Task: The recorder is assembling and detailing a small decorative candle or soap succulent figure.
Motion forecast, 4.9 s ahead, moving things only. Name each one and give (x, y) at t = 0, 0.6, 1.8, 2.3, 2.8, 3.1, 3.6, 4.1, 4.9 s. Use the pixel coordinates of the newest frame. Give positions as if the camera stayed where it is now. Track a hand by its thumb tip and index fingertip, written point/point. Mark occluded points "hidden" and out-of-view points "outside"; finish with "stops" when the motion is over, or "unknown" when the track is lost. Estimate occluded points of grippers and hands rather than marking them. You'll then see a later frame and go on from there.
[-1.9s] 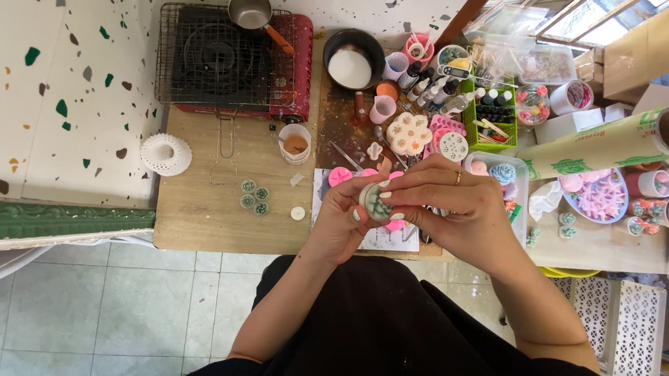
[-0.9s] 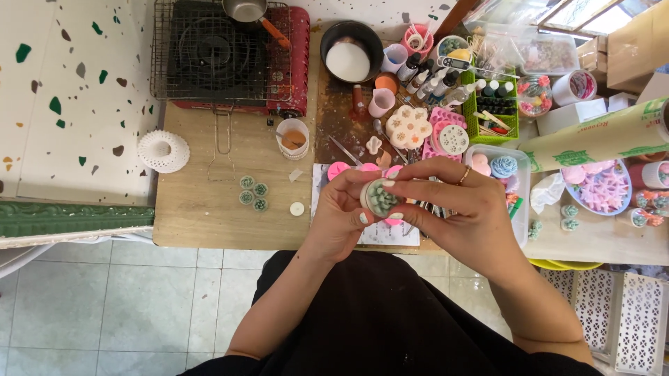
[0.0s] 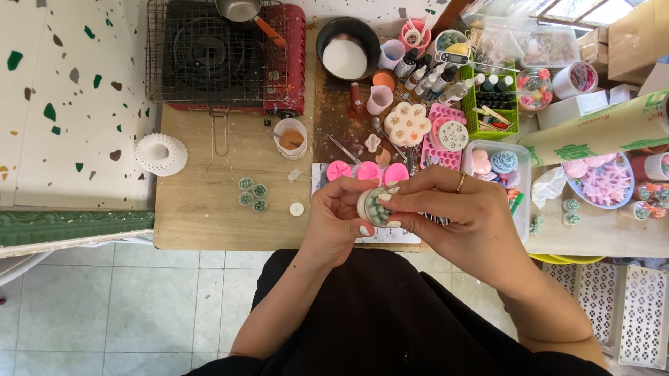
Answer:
green succulent candle in clear cup: (376, 207) (397, 213) (550, 250) (563, 222) stops
plump-leaved green wax succulent: (535, 229) (535, 229) (535, 229) (535, 229) (536, 224) (515, 220) (477, 183) (441, 174) (662, 160)
white tealight candle: (296, 209) (296, 209) (296, 209) (296, 209) (296, 209) (296, 209) (296, 209) (278, 195) (496, 196)
left hand: (372, 227)/(372, 184) (385, 234)/(390, 190) (368, 213)/(369, 230) unknown
right hand: (397, 220)/(386, 197) (416, 224)/(412, 203) (539, 248)/(562, 253) (544, 240)/(557, 236) (502, 226)/(519, 224) (491, 222)/(503, 225) (475, 179)/(465, 179) (441, 178)/(411, 176) (529, 214)/(527, 168)

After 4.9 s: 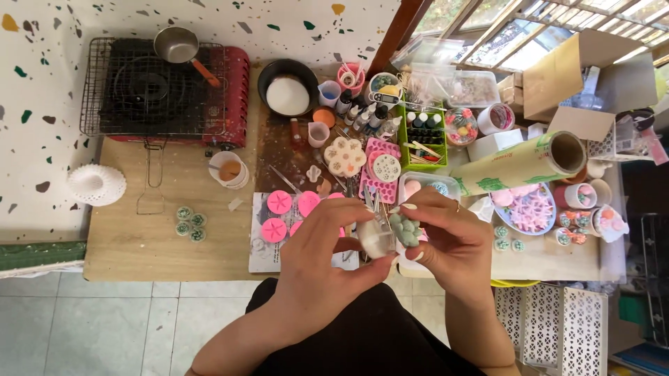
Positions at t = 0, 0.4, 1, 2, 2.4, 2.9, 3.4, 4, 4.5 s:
plump-leaved green wax succulent: (405, 230) (399, 231) (401, 241) (414, 254) (430, 259) (436, 273) stops
white tealight candle: (375, 239) (379, 240) (381, 248) (383, 260) (383, 263) (383, 268) (380, 270) stops
left hand: (390, 255)/(370, 209) (391, 257)/(373, 215) (395, 266)/(379, 226) (398, 284)/(389, 236) (397, 291)/(395, 236) (391, 300)/(400, 242) (388, 298)/(396, 244) (389, 306)/(400, 247) (391, 304)/(400, 246)
right hand: (409, 253)/(409, 211) (405, 253)/(405, 212) (405, 255)/(404, 221) (407, 273)/(407, 235) (414, 281)/(422, 245) (422, 291)/(422, 264) (432, 300)/(420, 270) (434, 307)/(424, 273) (442, 318)/(430, 279)

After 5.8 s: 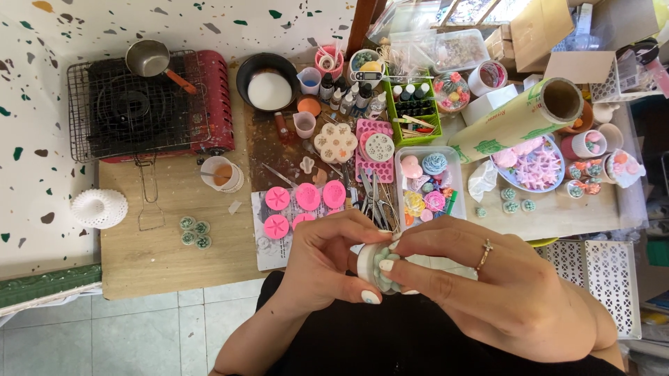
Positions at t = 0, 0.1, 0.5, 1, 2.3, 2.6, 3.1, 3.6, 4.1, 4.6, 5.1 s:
plump-leaved green wax succulent: (387, 268) (387, 267) (387, 270) (384, 274) (381, 277) (389, 246) (390, 234) (448, 221) (434, 264) (427, 261) (460, 234)
white tealight candle: (368, 265) (368, 264) (370, 266) (368, 267) (372, 267) (375, 244) (372, 233) (365, 235) (377, 241) (394, 244) hidden
left hand: (377, 292)/(382, 235) (377, 293)/(382, 234) (377, 294)/(381, 237) (371, 297)/(379, 238) (353, 294)/(373, 241) (365, 245)/(378, 220) (368, 226)/(377, 212) (361, 231)/(373, 213) (367, 260)/(377, 215) (377, 251)/(387, 217) (352, 212)/(357, 193)
right hand: (421, 305)/(396, 265) (423, 307)/(397, 267) (424, 306)/(397, 264) (407, 298)/(394, 258) (402, 302)/(391, 259) (399, 262)/(398, 225) (402, 251)/(394, 219) (447, 240)/(451, 200) (396, 260)/(400, 237) (396, 251)/(400, 239) (436, 223)/(437, 219)

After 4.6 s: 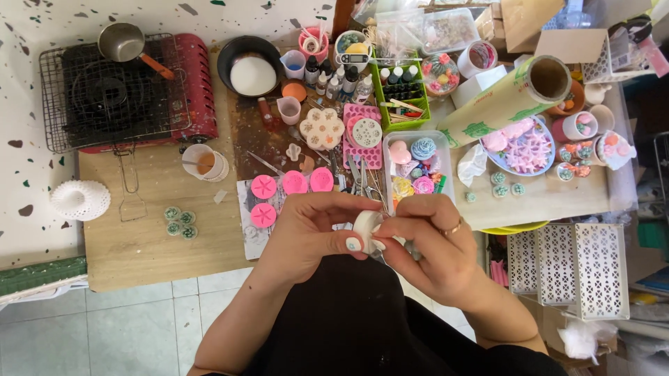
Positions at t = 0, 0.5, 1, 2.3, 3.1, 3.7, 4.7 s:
plump-leaved green wax succulent: (412, 249) (451, 223) (464, 214) (472, 209) stops
white tealight candle: (367, 231) hidden hidden (224, 252) (218, 239) stops
green wax rosette succulent: (470, 196) (470, 196) (470, 196) (413, 163) (303, 231) (309, 192) (343, 172)
left hand: (360, 240)/(372, 205) (341, 201)/(346, 182) (260, 171)/(246, 165) (219, 253)/(212, 249) (302, 226)/(308, 221) (299, 192)/(307, 185) (334, 181)/(337, 167)
right hand: (382, 240)/(385, 227) (429, 211)/(429, 208) (460, 212)/(469, 208) (426, 162)/(411, 165) (311, 228)/(306, 232) (372, 187)/(376, 189) (386, 214)/(404, 211)

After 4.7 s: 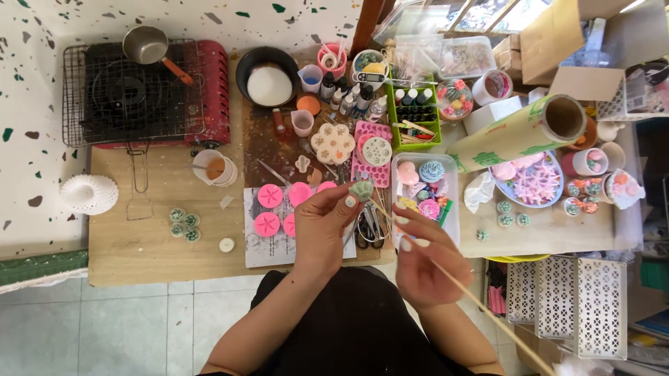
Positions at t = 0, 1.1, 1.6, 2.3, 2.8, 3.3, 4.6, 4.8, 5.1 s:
green wax rosette succulent: (362, 190) (366, 187) (367, 187) (359, 204) (381, 253) (387, 268) (389, 274) stops
long wooden skewer: (465, 290) (453, 284) (451, 282) (415, 237) (408, 257) (412, 273) (412, 274) stops
left hand: (351, 198)/(355, 183) (361, 196)/(361, 181) (363, 195)/(362, 181) (366, 216)/(352, 196) (378, 274)/(384, 232) (380, 286)/(390, 250) (382, 292)/(392, 255) stops
right hand: (404, 240)/(424, 239) (393, 219)/(399, 214) (392, 214)/(397, 209) (398, 239)/(402, 226) (415, 254)/(427, 250) (410, 273)/(419, 267) (413, 270)/(422, 265) (410, 275)/(418, 269) (411, 276)/(416, 270)

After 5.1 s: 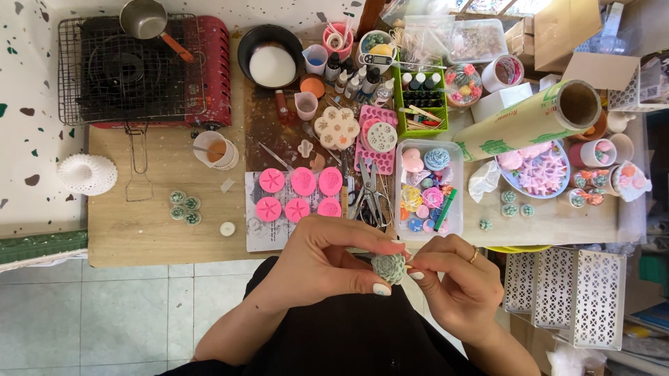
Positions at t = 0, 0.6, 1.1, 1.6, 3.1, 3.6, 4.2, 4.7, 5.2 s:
green wax rosette succulent: (389, 267) (391, 272) (392, 266) (392, 272) (387, 272) (386, 275) (385, 277) (371, 240) (366, 224)
long wooden skewer: (412, 268) (412, 266) (412, 264) hidden (408, 273) (406, 276) (398, 250) (393, 231) (447, 237)
left hand: (380, 286)/(395, 246) (381, 291)/(397, 250) (384, 285)/(396, 248) (383, 290)/(398, 252) (377, 290)/(393, 250) (377, 294)/(394, 254) (375, 294)/(393, 257) (365, 259)/(373, 224) (369, 238)/(367, 202)
right hand: (410, 265)/(415, 259) (409, 266)/(409, 264) (409, 264)/(421, 258) (407, 269)/(413, 262) (409, 272)/(417, 264) (405, 276)/(409, 268) (405, 276)/(402, 284) (403, 229)/(401, 224) (487, 242)/(467, 233)

